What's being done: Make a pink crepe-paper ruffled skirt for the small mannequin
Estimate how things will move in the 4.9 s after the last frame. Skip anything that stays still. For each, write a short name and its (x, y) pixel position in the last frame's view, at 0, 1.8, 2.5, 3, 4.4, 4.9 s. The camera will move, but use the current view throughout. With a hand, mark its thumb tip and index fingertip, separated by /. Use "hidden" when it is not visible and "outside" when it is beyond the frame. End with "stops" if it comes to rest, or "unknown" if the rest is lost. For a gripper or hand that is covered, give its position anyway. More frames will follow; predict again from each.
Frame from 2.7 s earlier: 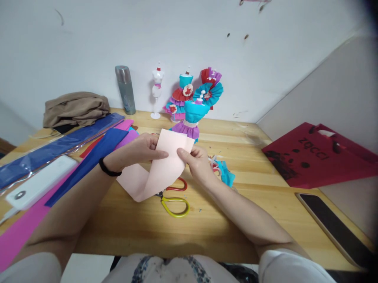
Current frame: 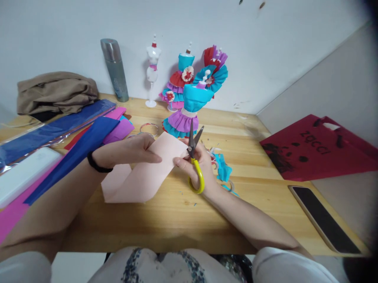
long pale pink crepe paper sheet: (146, 175) (152, 173) (152, 168) (143, 157) (147, 166) (145, 168)
scissors with red and yellow handles: (194, 159) (199, 157) (200, 157) (207, 171) (199, 170) (200, 170)
left hand: (163, 162)/(164, 160) (166, 167)/(168, 166) (169, 156)/(166, 162) (154, 143)/(158, 143) (161, 152)/(163, 154) (160, 151)/(162, 154)
right hand: (172, 160)/(180, 144) (179, 155)/(185, 143) (180, 153)/(186, 146) (190, 181)/(189, 165) (182, 176)/(183, 165) (186, 175)/(187, 168)

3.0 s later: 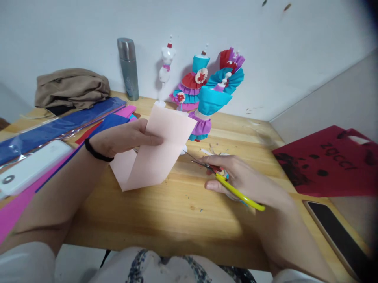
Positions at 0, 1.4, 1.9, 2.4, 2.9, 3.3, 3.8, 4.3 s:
long pale pink crepe paper sheet: (154, 157) (157, 166) stops
scissors with red and yellow handles: (223, 178) (211, 176) (212, 175) (212, 175) (211, 174) stops
left hand: (166, 143)/(169, 144) (173, 153)/(173, 156) (172, 152)/(172, 156) (170, 153)/(169, 156) (172, 153)/(173, 155) (172, 154)/(171, 156) stops
right hand: (201, 186)/(200, 168) (192, 180)/(192, 168) (196, 179)/(197, 172) (195, 180)/(191, 171) (195, 181)/(192, 171) (197, 180)/(195, 167) (195, 178)/(197, 172) (195, 179)/(195, 171)

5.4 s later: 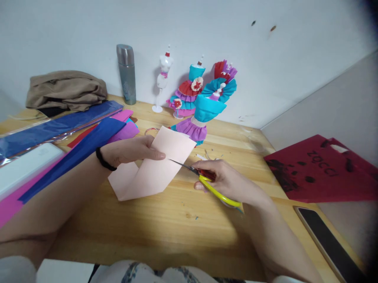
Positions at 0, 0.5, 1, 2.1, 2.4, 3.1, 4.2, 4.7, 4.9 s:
scissors with red and yellow handles: (205, 179) (205, 178) (206, 178) (202, 177) (202, 176) (201, 176) (198, 176) stops
left hand: (167, 159)/(165, 162) (167, 159)/(164, 162) (165, 161)/(163, 163) (168, 161)/(159, 165) (169, 161)/(162, 165) (166, 161)/(156, 165) stops
right hand: (190, 186)/(192, 180) (191, 185)/(190, 176) (192, 184)/(191, 175) (187, 184)/(191, 178) (186, 182)/(191, 180) (186, 186)/(195, 179) (182, 181)/(188, 180) (181, 185)/(183, 175) (180, 185)/(183, 175)

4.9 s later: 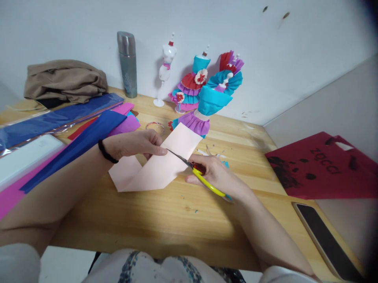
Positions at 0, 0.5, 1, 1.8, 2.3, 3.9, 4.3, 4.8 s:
long pale pink crepe paper sheet: (152, 170) (153, 171) (153, 171) (153, 173) (154, 174) hidden hidden (51, 77)
scissors with red and yellow handles: (197, 171) (197, 171) (197, 171) (197, 171) (196, 171) (203, 172) (198, 173) (189, 185)
left hand: (170, 157)/(154, 157) (172, 156)/(158, 159) (171, 157)/(156, 161) stops
right hand: (181, 179)/(183, 169) (180, 177)/(184, 172) (180, 178)/(187, 175) (182, 182)/(195, 176) (179, 178)/(197, 176) (186, 183)/(186, 174) (182, 184)/(182, 175) (172, 199)/(185, 190)

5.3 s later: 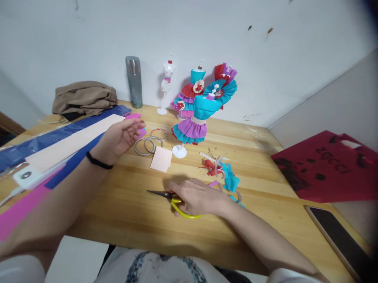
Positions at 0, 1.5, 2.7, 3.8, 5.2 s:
scissors with red and yellow handles: (175, 200) (177, 213) stops
small pale pink crepe paper strip: (161, 160) (163, 157) (176, 156) (180, 159) (167, 201)
right hand: (176, 207)/(171, 195) (168, 164)/(167, 166) (180, 163)/(181, 168) (191, 155)/(191, 157) (172, 188)/(169, 181)

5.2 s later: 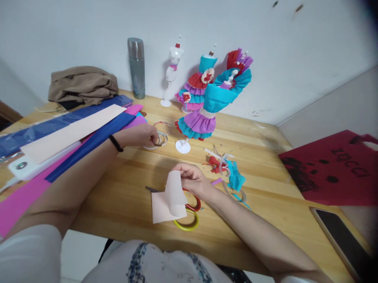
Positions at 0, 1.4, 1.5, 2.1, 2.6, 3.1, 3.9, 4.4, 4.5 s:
small pale pink crepe paper strip: (171, 200) (186, 200) (187, 199) (179, 200) (182, 198) (183, 196) stops
thin white tape roll: (158, 139) (178, 158) (178, 158) (181, 165) (182, 160) (183, 150) (191, 150) (186, 154) (185, 157)
left hand: (153, 144)/(149, 146) (176, 166)/(168, 166) (176, 164)/(166, 165) (176, 168)/(170, 171) (184, 155)/(172, 165) (174, 144)/(178, 144) (176, 148)/(183, 150) (181, 153)/(172, 157) (178, 157)/(170, 161)
right hand: (175, 185)/(172, 177) (210, 177)/(207, 173) (208, 173)/(204, 169) (183, 177)/(188, 183) (188, 172)/(194, 175) (195, 166)/(200, 168) (210, 167)/(210, 165) (204, 167)/(207, 167) (199, 168)/(204, 169)

